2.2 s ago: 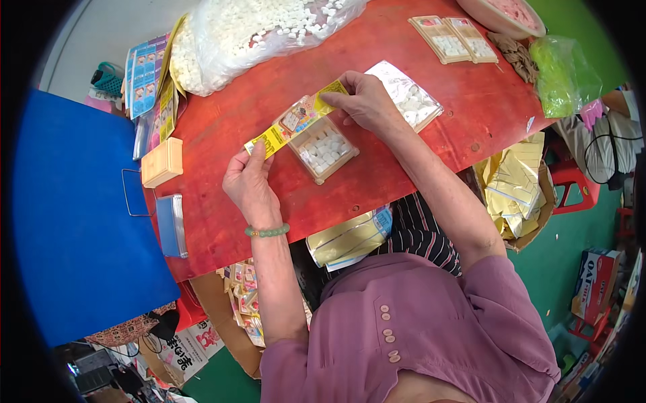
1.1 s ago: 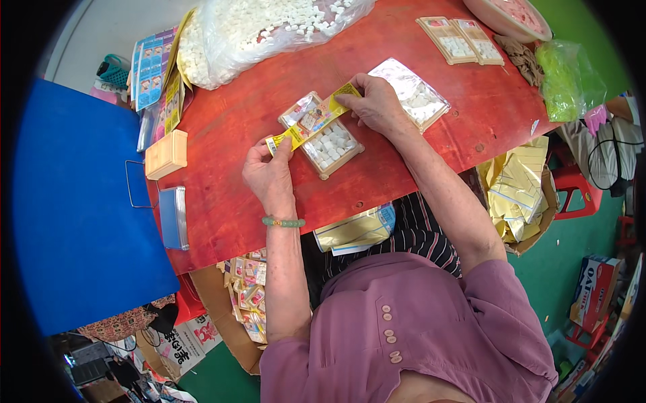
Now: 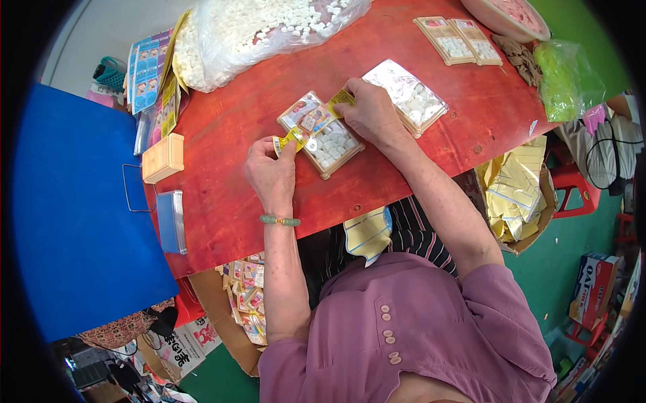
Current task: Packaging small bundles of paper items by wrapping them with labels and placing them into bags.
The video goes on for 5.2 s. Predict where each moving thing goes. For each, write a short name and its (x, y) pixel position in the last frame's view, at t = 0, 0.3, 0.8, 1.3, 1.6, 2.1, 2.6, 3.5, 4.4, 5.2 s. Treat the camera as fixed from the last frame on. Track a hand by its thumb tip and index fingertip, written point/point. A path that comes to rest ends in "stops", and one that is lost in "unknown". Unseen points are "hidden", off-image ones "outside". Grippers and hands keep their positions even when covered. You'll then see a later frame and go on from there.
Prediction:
left hand: (289, 140)/(280, 144) (291, 136)/(281, 145) (300, 134)/(280, 146) (305, 133)/(281, 145) (306, 131)/(283, 146) (306, 133)/(286, 145) (309, 131)/(287, 140) (306, 135)/(288, 141) (302, 136)/(289, 145) (298, 135)/(285, 141)
right hand: (338, 105)/(347, 97) (337, 106)/(346, 97) (342, 105)/(352, 96) (345, 108)/(352, 85) (313, 154)/(311, 121) (337, 142)/(338, 111) (338, 111)/(367, 75) (333, 118)/(363, 69) (326, 122)/(358, 74) (329, 125)/(359, 79)

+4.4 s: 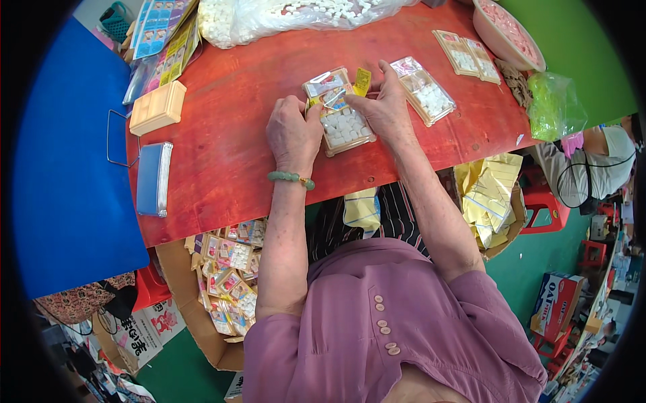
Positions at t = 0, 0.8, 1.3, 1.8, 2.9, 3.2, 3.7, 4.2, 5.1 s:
yellow label strip: (335, 98) (338, 101) (338, 99) (337, 102) (337, 104) (337, 107) (340, 108) (345, 109) (349, 119)
left hand: (318, 108)/(303, 114) (316, 105)/(302, 108) (310, 104)/(299, 107) (318, 108)/(300, 109) (317, 110)/(296, 110) (319, 112)/(298, 111) (324, 112)/(301, 111) (299, 106)/(298, 107) (323, 111)/(330, 108)
right hand: (345, 99)/(381, 64) (353, 100)/(384, 67) (358, 100)/(388, 66) (357, 103)/(386, 67) (354, 114)/(363, 97) (356, 101)/(359, 96) (356, 103)/(348, 95) (363, 102)/(358, 97) (366, 109)/(358, 103)

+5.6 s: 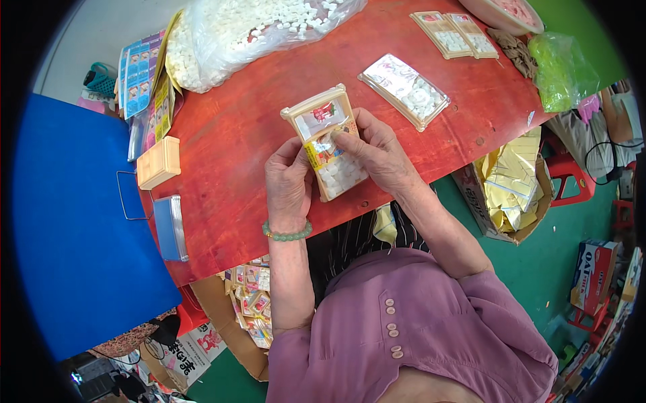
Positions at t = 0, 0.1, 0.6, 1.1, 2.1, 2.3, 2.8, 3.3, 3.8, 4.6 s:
yellow label strip: (328, 147) (328, 147) (324, 150) (330, 144) (251, 283) (236, 300) hidden hidden hidden hidden
beige box of white candies: (327, 145) (327, 144) (322, 149) (328, 144) (249, 280) (237, 302) hidden hidden hidden hidden
yellow label backing sheet: (385, 225) (385, 225) (385, 225) (385, 225) (385, 225) (385, 225) (385, 225) (373, 224) (353, 231) (353, 237)
left hand: (304, 142)/(312, 133) (303, 141)/(313, 134) (314, 148)/(309, 125) (315, 150)/(318, 143) (248, 285)/(239, 274) (231, 305)/(229, 298) (316, 259)/(309, 245) (354, 229)/(360, 229) (345, 256)/(345, 268) (307, 218)/(304, 211)
right hand: (336, 135)/(330, 123) (337, 135)/(330, 123) (333, 139)/(323, 126) (336, 138)/(334, 127) (314, 235)/(298, 218) (346, 192)/(334, 184) (407, 192)/(403, 193) (383, 255)/(381, 222) (373, 264)/(373, 256) (375, 271)/(380, 264)

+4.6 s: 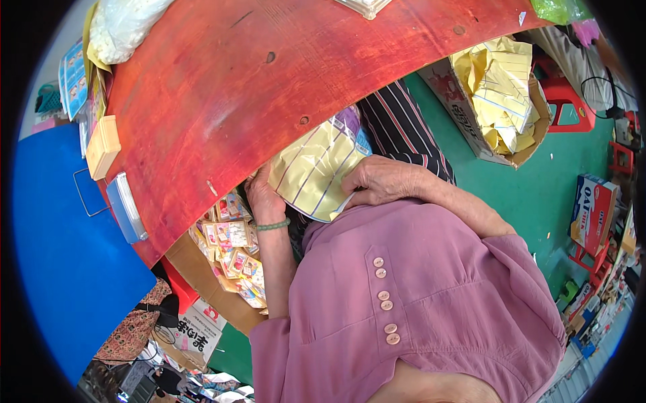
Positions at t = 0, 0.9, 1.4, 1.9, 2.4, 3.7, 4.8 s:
yellow label backing sheet: (317, 169) (317, 172) (324, 164) (326, 181) (330, 172) (342, 169) (352, 164)
yellow label strip: hidden hidden hidden (326, 130) (326, 130) (337, 133) (340, 123)
left hand: (264, 158)/(261, 150) (227, 142)/(233, 131) (312, 175)/(302, 155) (309, 163)/(318, 153) (327, 155)/(321, 144) (338, 153)/(333, 138) (348, 150)/(346, 140)
right hand: (349, 207)/(354, 198) (353, 216)/(361, 206) (347, 160)/(358, 157) (342, 176)/(340, 158) (351, 183)/(346, 166) (351, 148)/(342, 133) (360, 149)/(362, 143)

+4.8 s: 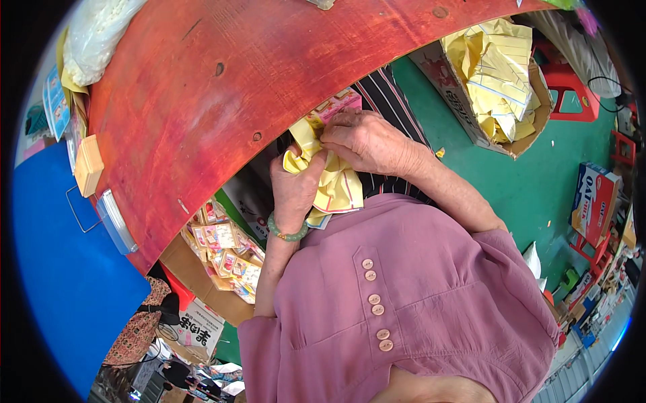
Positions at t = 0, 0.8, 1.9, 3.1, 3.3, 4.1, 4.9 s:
yellow label backing sheet: (325, 169) (323, 171) (313, 169) (296, 163) stops
yellow label strip: (316, 122) (316, 122) hidden (355, 128) (340, 146) (355, 135) (321, 5)
left hand: (324, 152)/(323, 140) (320, 149)/(320, 138) (308, 150)/(298, 135) (339, 193)/(332, 168) (351, 188)/(338, 158) (311, 177)/(319, 166) (241, 58)/(251, 49)
right hand: (337, 150)/(338, 143) (333, 141)/(328, 133) (352, 81)/(341, 71) (397, 130)/(400, 133) (361, 158)/(366, 154) (409, 103)/(409, 79) outside

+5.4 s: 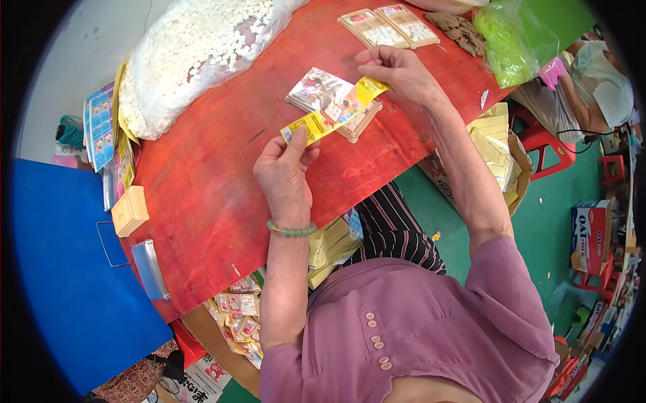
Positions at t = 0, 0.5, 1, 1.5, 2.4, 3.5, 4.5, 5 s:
yellow label strip: (335, 112) (324, 103) (310, 81) (320, 79) (319, 91) (296, 110) (295, 122) (295, 122)
left hand: (297, 128)/(299, 132) (278, 124)/(282, 127) (258, 96)/(261, 96) (271, 94)/(276, 86) (268, 98)/(279, 92) (255, 126)/(255, 121) (264, 136)/(257, 131) (264, 136)/(257, 131)
right hand: (361, 71)/(359, 62) (357, 78)/(355, 73) (347, 65)/(345, 60) (350, 68)/(355, 68) (345, 79)/(357, 83) (328, 91)/(338, 86) (321, 103)/(334, 98) (322, 104)/(335, 98)

